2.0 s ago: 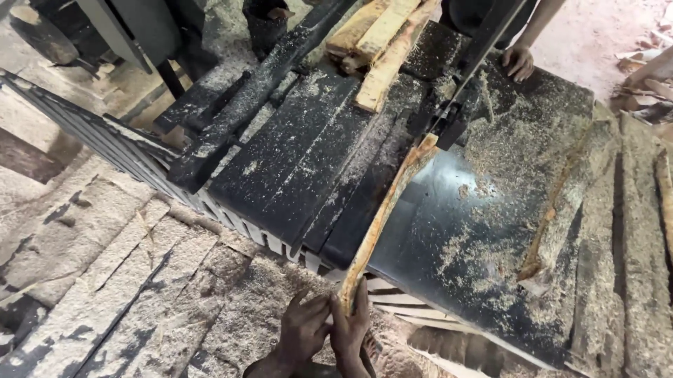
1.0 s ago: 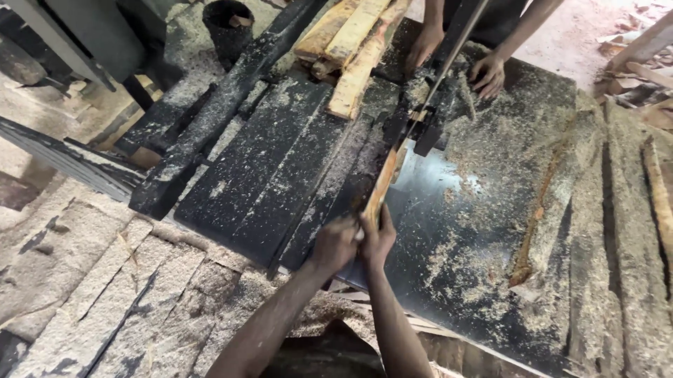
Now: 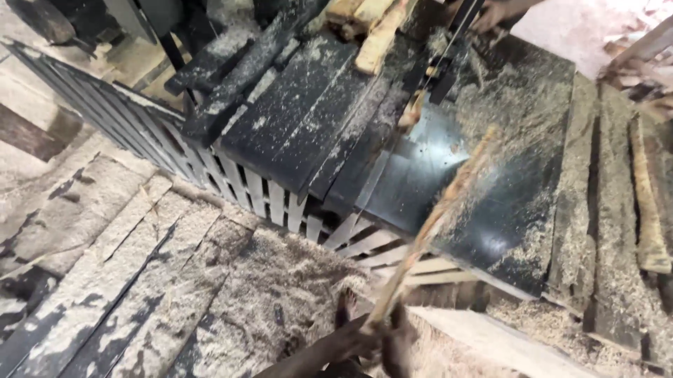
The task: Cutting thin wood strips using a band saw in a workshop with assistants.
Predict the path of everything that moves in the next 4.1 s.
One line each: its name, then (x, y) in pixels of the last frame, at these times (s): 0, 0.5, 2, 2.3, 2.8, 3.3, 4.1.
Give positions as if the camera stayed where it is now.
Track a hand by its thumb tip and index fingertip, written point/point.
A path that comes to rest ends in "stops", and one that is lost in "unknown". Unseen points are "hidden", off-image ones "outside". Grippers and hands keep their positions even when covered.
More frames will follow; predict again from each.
rough bark-edged wood slab: (433, 226) (350, 222) (410, 118) (447, 112) (587, 42) (587, 42) hidden
reddish-brown wood strip: hidden hidden hidden hidden hidden (652, 187) (368, 202)
right hand: (375, 321)/(400, 294) (311, 253)/(361, 232) (369, 202)/(375, 194) (380, 168)/(383, 162) (618, 226)/(655, 229) (598, 226)/(614, 223) (333, 248)/(366, 225)

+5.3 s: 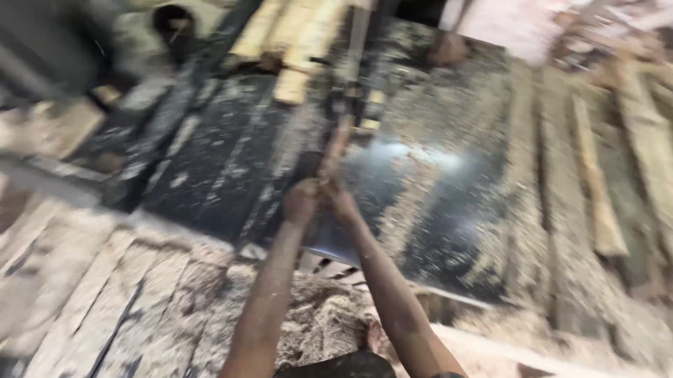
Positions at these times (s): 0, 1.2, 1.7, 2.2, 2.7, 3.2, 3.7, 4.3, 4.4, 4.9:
reddish-brown wood strip: (341, 139) (401, 57) hidden hidden hidden hidden hidden hidden hidden hidden
tapered wood strip with orange edge: (595, 176) (521, 229) (329, 309) (297, 240) (303, 210) (309, 193) (331, 167) (369, 134) stops
pale wood slab with dark edges: hidden hidden hidden hidden hidden hidden hidden (585, 166) (572, 157) (465, 238)
left hand: (318, 189)/(318, 185) (416, 318)/(397, 275) outside (275, 325)/(270, 305) (290, 268)/(259, 248) (295, 271)/(292, 253) (304, 228)/(300, 211) (300, 219)/(282, 206) (299, 217)/(282, 205) (366, 332)/(361, 302)
right hand: (321, 184)/(325, 175) (462, 275)/(486, 275) (306, 345)/(330, 311) (279, 251)/(311, 231) (302, 198)/(324, 185) (292, 276)/(304, 247) (308, 242)/(316, 210) (539, 246)/(592, 226) (536, 234)/(586, 217) (423, 314)/(420, 306)

